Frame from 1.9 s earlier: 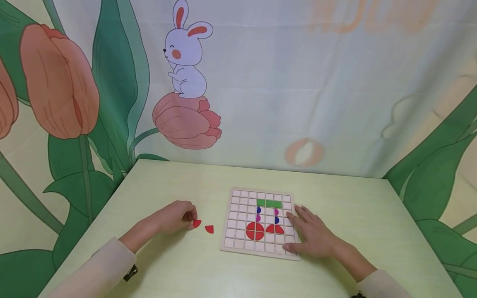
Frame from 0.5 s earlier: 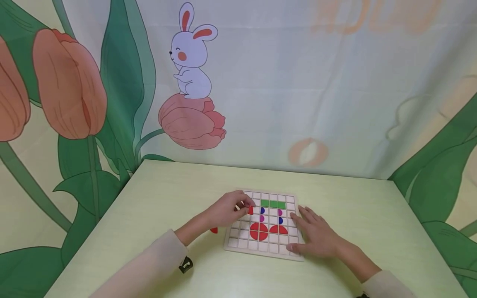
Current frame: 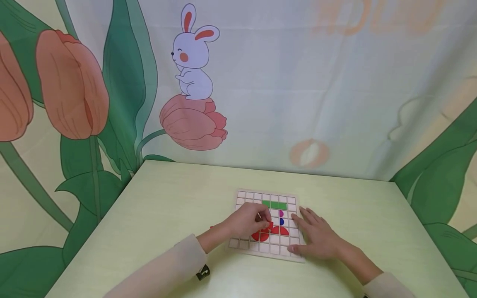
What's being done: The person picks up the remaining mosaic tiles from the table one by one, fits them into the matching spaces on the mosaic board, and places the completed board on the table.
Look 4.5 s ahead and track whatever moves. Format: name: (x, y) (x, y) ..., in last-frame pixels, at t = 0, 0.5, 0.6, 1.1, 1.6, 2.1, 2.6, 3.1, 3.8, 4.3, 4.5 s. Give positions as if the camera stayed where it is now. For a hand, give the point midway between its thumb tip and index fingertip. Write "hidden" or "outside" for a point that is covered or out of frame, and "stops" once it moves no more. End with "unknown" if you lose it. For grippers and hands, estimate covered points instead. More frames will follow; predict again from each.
red quarter-circle tile: (270, 225) (276, 236) stops
left hand: (267, 218) (273, 227) (273, 228) (274, 232) (274, 232) (273, 232) (258, 219) (224, 211) (219, 222) stops

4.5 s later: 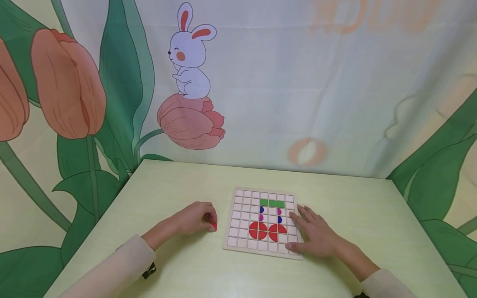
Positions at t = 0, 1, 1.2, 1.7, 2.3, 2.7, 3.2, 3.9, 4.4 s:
red quarter-circle tile: (214, 225) (216, 218) (220, 215) (234, 212) (255, 214) (266, 216) (277, 223) (282, 233) (282, 236)
left hand: (217, 221) (218, 213) (221, 211) (235, 208) (253, 210) (266, 211) (276, 217) (279, 225) (279, 227)

